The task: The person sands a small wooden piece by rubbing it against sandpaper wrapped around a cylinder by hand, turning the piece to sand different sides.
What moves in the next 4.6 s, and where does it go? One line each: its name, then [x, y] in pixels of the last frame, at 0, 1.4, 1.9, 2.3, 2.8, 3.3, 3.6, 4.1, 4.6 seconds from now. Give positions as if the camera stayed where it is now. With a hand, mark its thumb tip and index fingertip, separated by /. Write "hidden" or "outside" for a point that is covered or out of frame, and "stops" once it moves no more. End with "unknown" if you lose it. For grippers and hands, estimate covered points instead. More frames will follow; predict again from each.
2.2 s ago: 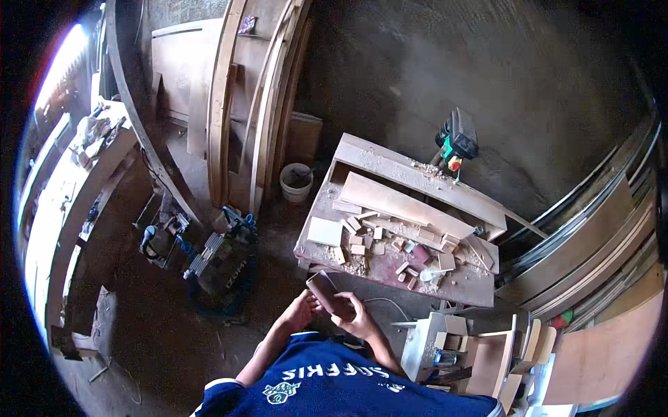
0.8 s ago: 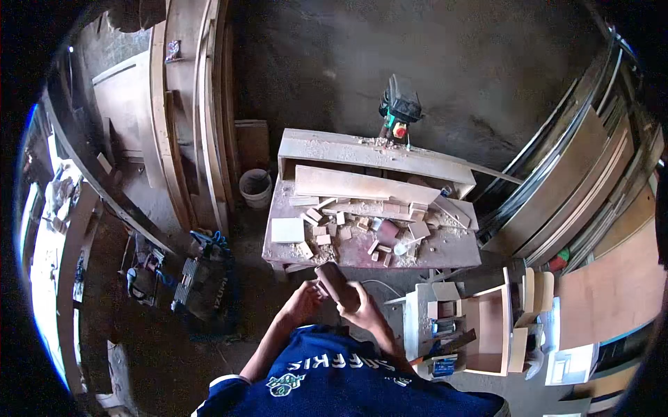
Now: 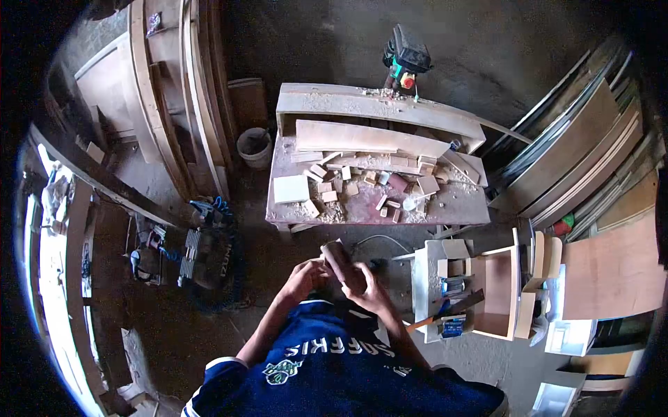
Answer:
sanding block wrapped in reddish sandpaper: [341, 264] [337, 256] [351, 252] [344, 252] [342, 261] [348, 260] [351, 259] [368, 251] [397, 232]
small pale wooden piece: [323, 263] [321, 251] [326, 251] [321, 248] [328, 253] [334, 258] [335, 258] [358, 249] [379, 231]
left hand: [316, 262]/[328, 261] [322, 258]/[323, 247] [321, 258]/[323, 246] [313, 252]/[319, 242] [318, 256]/[321, 246] [326, 260]/[331, 256] [329, 260]/[334, 257] [352, 249]/[357, 248] [377, 231]/[380, 234]
right hand: [341, 291]/[355, 261] [341, 289]/[350, 261] [354, 270]/[357, 261] [353, 276]/[354, 269] [343, 283]/[350, 270] [345, 286]/[355, 268] [348, 283]/[358, 267] [363, 276]/[371, 261] [396, 257]/[402, 240]

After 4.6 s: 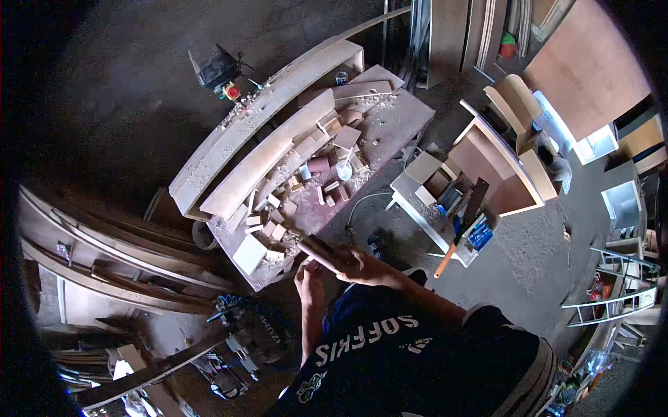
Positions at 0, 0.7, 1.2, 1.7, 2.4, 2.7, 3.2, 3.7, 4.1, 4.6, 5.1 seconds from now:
sanding block wrapped in reddish sandpaper: [324, 253] [352, 192] [353, 187] [359, 183] [355, 181] [349, 193] [324, 204] [301, 250] [294, 279] [287, 296] [298, 288]
small pale wooden piece: [312, 262] [332, 211] [338, 200] [345, 194] [343, 193] [336, 204] [313, 218] [295, 261] [286, 287] [284, 304] [283, 303]
left hand: [309, 265]/[316, 262] [324, 214]/[331, 213] [335, 203]/[342, 203] [344, 196]/[347, 195] [346, 196]/[349, 195] [337, 206]/[341, 208] [317, 222]/[314, 216] [299, 264]/[297, 257] [286, 293]/[284, 285] [282, 310]/[280, 301] [283, 310]/[277, 302]
right hand: [341, 278]/[336, 254] [368, 211]/[359, 193] [368, 204]/[360, 186] [373, 199]/[364, 182] [372, 201]/[364, 181] [367, 211]/[357, 190] [342, 223]/[333, 204] [323, 267]/[312, 250] [309, 294]/[308, 281] [308, 309]/[310, 308] [322, 294]/[306, 299]

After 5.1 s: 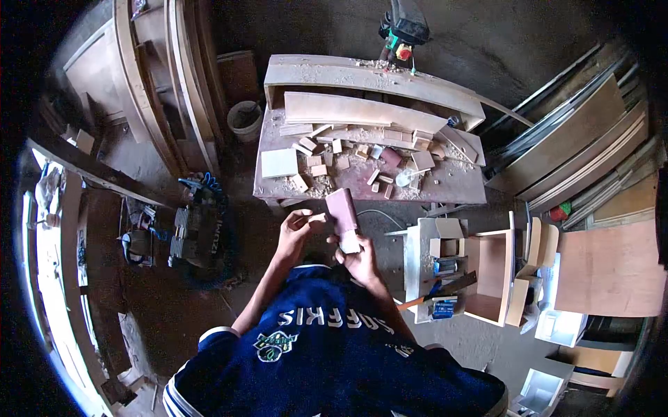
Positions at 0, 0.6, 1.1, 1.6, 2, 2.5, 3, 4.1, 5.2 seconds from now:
sanding block wrapped in reddish sandpaper: [343, 217] [327, 228] [304, 227] [311, 227] [314, 227] [318, 233] [314, 230] [326, 229] [328, 236]
small pale wooden piece: [316, 218] [309, 225] [292, 229] [295, 226] [299, 225] [304, 232] [301, 230] [311, 224] [313, 235]
left hand: [312, 222]/[310, 213] [305, 230]/[303, 221] [287, 231]/[286, 224] [290, 230]/[290, 223] [296, 228]/[294, 220] [300, 235]/[299, 228] [297, 233]/[296, 226] [307, 227]/[306, 220] [308, 238]/[309, 234]
right hand: [361, 238]/[338, 231] [333, 251]/[332, 235] [314, 253]/[314, 244] [318, 249]/[320, 241] [320, 252]/[322, 239] [324, 260]/[324, 246] [320, 258]/[321, 247] [332, 256]/[331, 242] [331, 261]/[336, 247]

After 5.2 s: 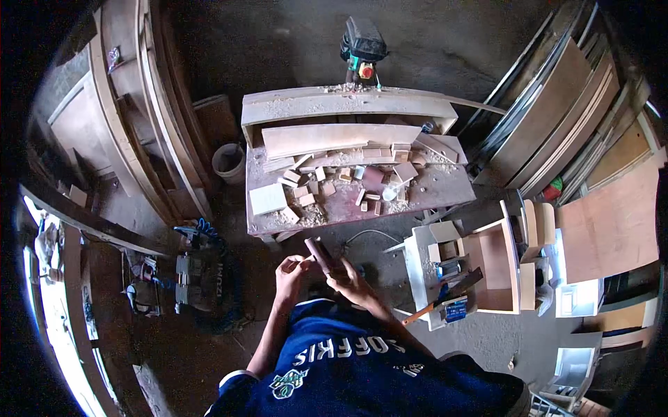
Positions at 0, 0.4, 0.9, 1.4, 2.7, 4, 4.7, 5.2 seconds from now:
sanding block wrapped in reddish sandpaper: [323, 259] [322, 258] [327, 257] [328, 257] [318, 253] [367, 255] [447, 231] [443, 221]
small pale wooden piece: [308, 260] [308, 257] [313, 254] [313, 255] [305, 251] [366, 251] [420, 230] [429, 219]
left hand: [303, 264]/[304, 260] [305, 261]/[306, 258] [311, 257]/[311, 254] [312, 258]/[310, 254] [302, 254]/[300, 251] [364, 253]/[362, 255] [420, 228]/[421, 230] [427, 218]/[428, 218]
right hand: [329, 282]/[333, 268] [330, 284]/[329, 273] [337, 281]/[337, 265] [335, 283]/[335, 271] [326, 279]/[326, 268] [366, 273]/[373, 257] [449, 252]/[449, 238] [446, 244]/[447, 229]

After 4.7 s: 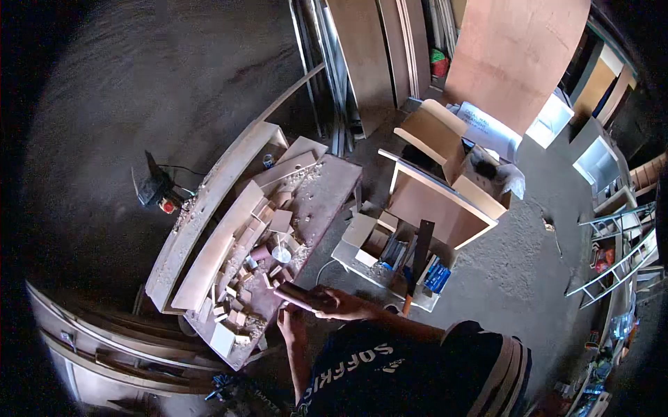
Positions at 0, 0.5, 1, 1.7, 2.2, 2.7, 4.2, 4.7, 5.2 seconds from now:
sanding block wrapped in reddish sandpaper: [302, 297] [302, 280] [302, 272] [279, 308] [256, 347] [240, 375] [232, 388] [238, 384] [248, 378]
small pale wooden piece: [290, 306] [289, 290] [282, 278] [274, 316] [258, 350] [239, 382] [234, 391] [238, 390] [243, 384]
left hand: [288, 306]/[293, 304] [285, 294]/[288, 289] [284, 280]/[286, 279] [272, 318]/[272, 316] [257, 354]/[257, 352] [238, 387]/[237, 385] [233, 394]/[231, 391] [237, 393]/[235, 390] [242, 389]/[241, 386]
right hand: [318, 315]/[312, 298] [321, 296]/[314, 279] [317, 289]/[313, 274] [299, 319]/[287, 306] [275, 356]/[266, 344] [261, 384]/[252, 374] [250, 399]/[243, 389] [253, 393]/[252, 387] [264, 391]/[256, 379]

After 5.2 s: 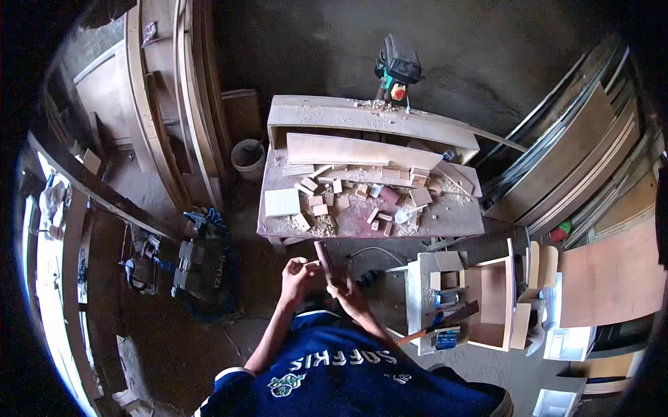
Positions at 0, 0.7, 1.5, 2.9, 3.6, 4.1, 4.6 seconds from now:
sanding block wrapped in reddish sandpaper: [327, 264] [326, 271] [326, 271] [319, 283] [340, 280] [333, 281] [335, 284]
small pale wooden piece: [313, 263] [312, 269] [314, 269] [308, 284] [327, 281] stops
left hand: [308, 266]/[306, 261] [310, 270]/[308, 269] [312, 271]/[311, 269] [308, 284]/[308, 281] [324, 283]/[322, 279] stops
right hand: [328, 288]/[332, 272] [329, 296]/[330, 280] [330, 296]/[332, 283] [328, 311]/[327, 299] [340, 307]/[346, 291] [335, 308]/[342, 293] [340, 310]/[341, 299]

